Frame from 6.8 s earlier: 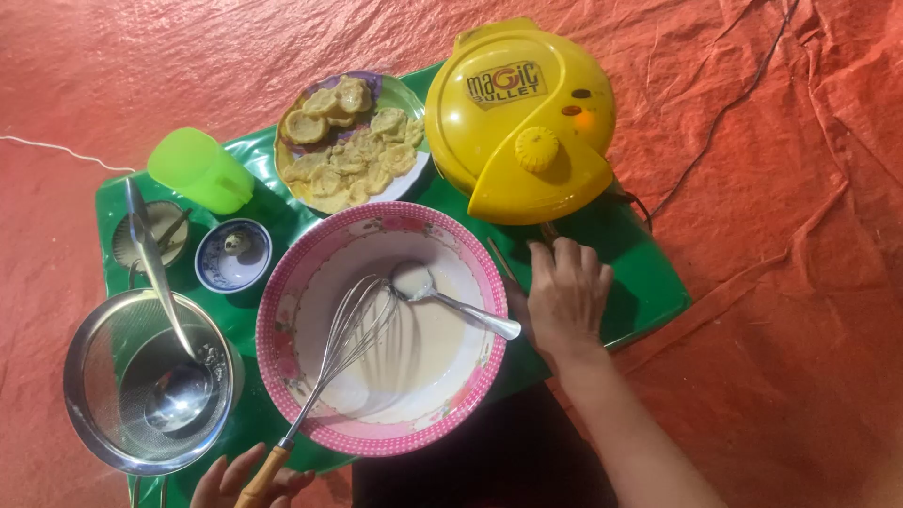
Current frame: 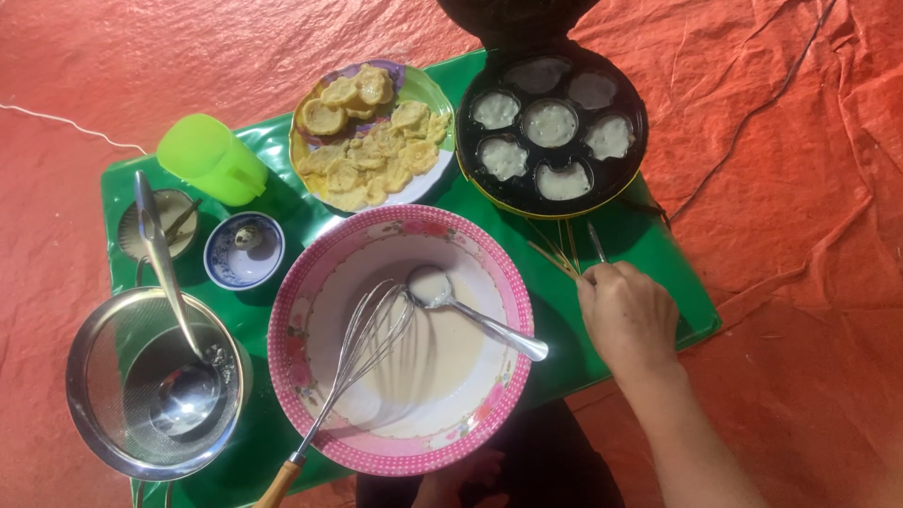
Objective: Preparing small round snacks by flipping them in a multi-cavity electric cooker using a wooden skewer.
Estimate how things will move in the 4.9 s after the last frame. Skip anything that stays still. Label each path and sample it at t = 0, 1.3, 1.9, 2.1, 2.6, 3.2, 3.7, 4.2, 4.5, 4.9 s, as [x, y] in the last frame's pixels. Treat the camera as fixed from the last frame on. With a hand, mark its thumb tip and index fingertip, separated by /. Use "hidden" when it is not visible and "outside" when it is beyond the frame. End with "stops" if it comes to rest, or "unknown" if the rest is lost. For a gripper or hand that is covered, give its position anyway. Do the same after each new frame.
thin wooden skewer: hidden [596, 399] [606, 419] [600, 416] [611, 439] outside [618, 283] [527, 180] hidden hidden
thin wooden skewer: hidden hidden hidden hidden [600, 285] [615, 288] [647, 169] [651, 124] [640, 115] [637, 123]
left hand: outside/[496, 457] [606, 420]/[607, 421] [609, 445]/[605, 439] [604, 441]/[598, 434] [609, 455]/[608, 444] outside [512, 326]/[504, 403] [475, 177]/[476, 189] [471, 154]/[469, 170] [462, 154]/[469, 170]
right hand: [579, 281]/[592, 286] [632, 409]/[633, 408] [588, 288]/[599, 283] [588, 284]/[598, 285] [590, 290]/[595, 288] [636, 304]/[623, 296] [678, 183]/[676, 182] [676, 131]/[675, 121] [657, 125]/[659, 120] [659, 130]/[653, 122]

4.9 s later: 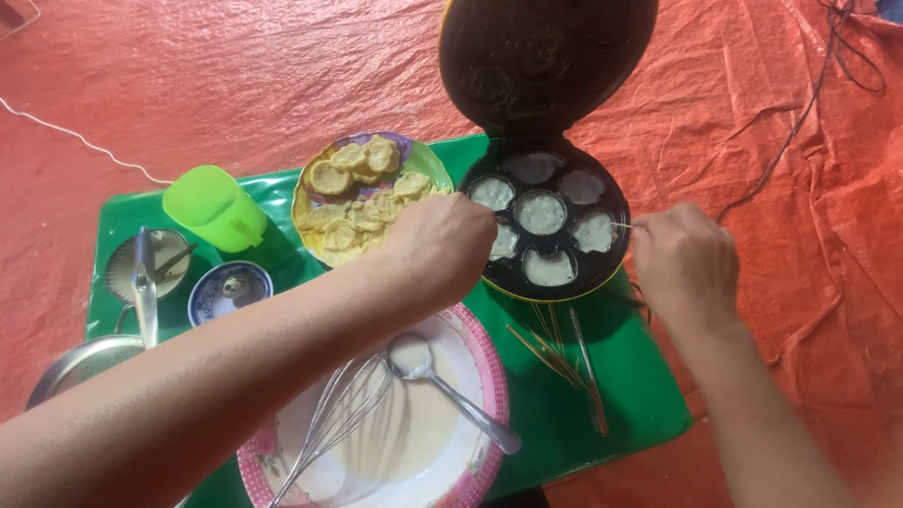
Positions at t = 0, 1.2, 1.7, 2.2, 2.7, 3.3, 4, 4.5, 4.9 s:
thin wooden skewer: [622, 226] [628, 213] [621, 212] [615, 229] [621, 223] [625, 239] [609, 209] [595, 212] [600, 205]
left hand: [458, 242]/[463, 257] [440, 245]/[457, 258] [435, 242]/[454, 256] [434, 245]/[447, 260] [434, 251]/[446, 261] [435, 245]/[449, 264] [430, 250]/[439, 266] [439, 251]/[444, 263] [439, 246]/[447, 258]
right hand: [641, 235]/[637, 228] [654, 215]/[651, 209] [646, 202]/[635, 202] [629, 213]/[626, 222] [644, 202]/[637, 209] [646, 230]/[642, 232] [632, 206]/[628, 201] [618, 201]/[612, 199] [616, 189]/[610, 193]

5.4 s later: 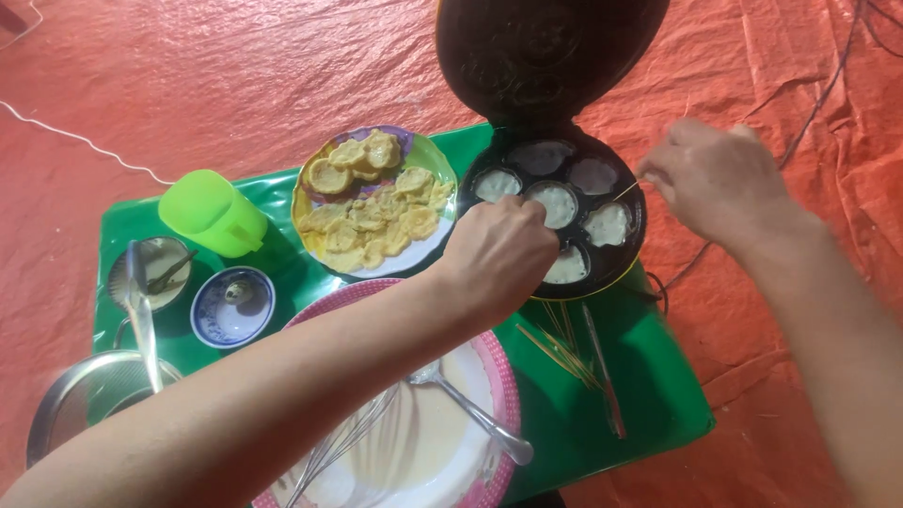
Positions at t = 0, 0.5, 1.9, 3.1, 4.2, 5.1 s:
thin wooden skewer: [562, 250] hidden [532, 259] hidden [530, 256] hidden
thin wooden skewer: [625, 190] [631, 191] [613, 247] [642, 216] [641, 214] [639, 221]
left hand: [517, 244]/[523, 259] [508, 253]/[516, 263] [487, 249]/[500, 264] [480, 247]/[496, 264] [477, 247]/[494, 265] [590, 210]/[588, 211]
right hand: [645, 178]/[645, 171] [650, 185]/[655, 179] [630, 250]/[635, 257] [673, 217]/[665, 215] [672, 216]/[668, 212] [670, 222]/[663, 218]

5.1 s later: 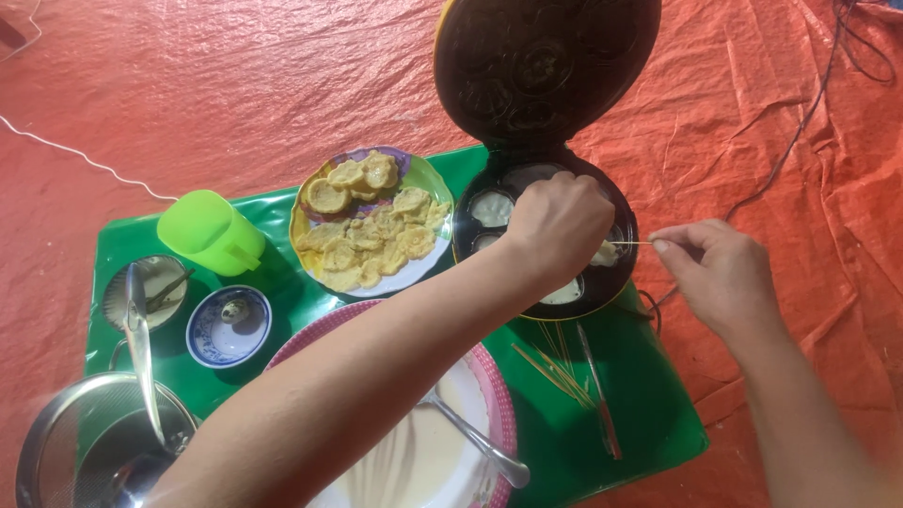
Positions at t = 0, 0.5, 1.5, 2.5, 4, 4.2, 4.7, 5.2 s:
small pale batter cake: [607, 253] [603, 248] [603, 251] [605, 251] [614, 238] [620, 239] [616, 247] [599, 255]
left hand: [582, 232]/[581, 232] [566, 221]/[578, 229] [574, 219]/[579, 232] [576, 221]/[582, 233] [569, 222]/[579, 235] [591, 225]/[594, 235] [576, 232]/[586, 241] [540, 251]/[555, 264]
right hand: [660, 244]/[653, 240] [652, 227]/[646, 219] [651, 235]/[642, 234] [650, 242]/[650, 242] [660, 232]/[654, 231] [661, 231]/[659, 227] [658, 236]/[655, 234] [669, 232]/[664, 228]

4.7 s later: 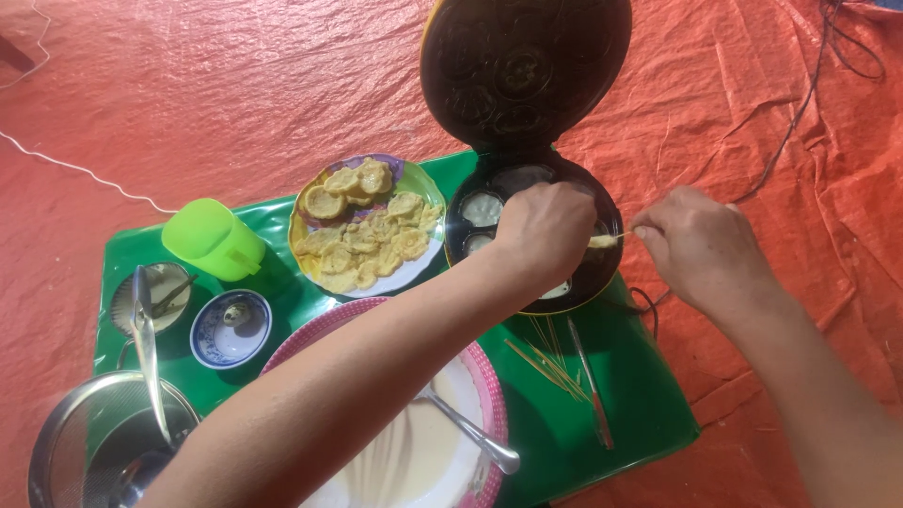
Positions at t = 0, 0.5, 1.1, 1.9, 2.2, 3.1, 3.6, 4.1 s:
thin wooden skewer: [624, 234] [621, 231] [621, 235] [617, 227] [611, 250] [571, 262] [577, 270] [576, 269]
small pale batter cake: [601, 241] [585, 251] [591, 247] [589, 238] stops
left hand: [560, 228]/[570, 236] [527, 246]/[541, 259] [557, 222]/[565, 230] [566, 191]/[570, 211] [540, 223]/[543, 234] [477, 261]/[485, 270] stops
right hand: [640, 229]/[637, 228] [651, 225]/[646, 222] [642, 231]/[639, 237] [640, 226]/[638, 221] [631, 249]/[625, 244] [595, 264]/[585, 252] [593, 259]/[588, 259] [609, 256]/[598, 262]

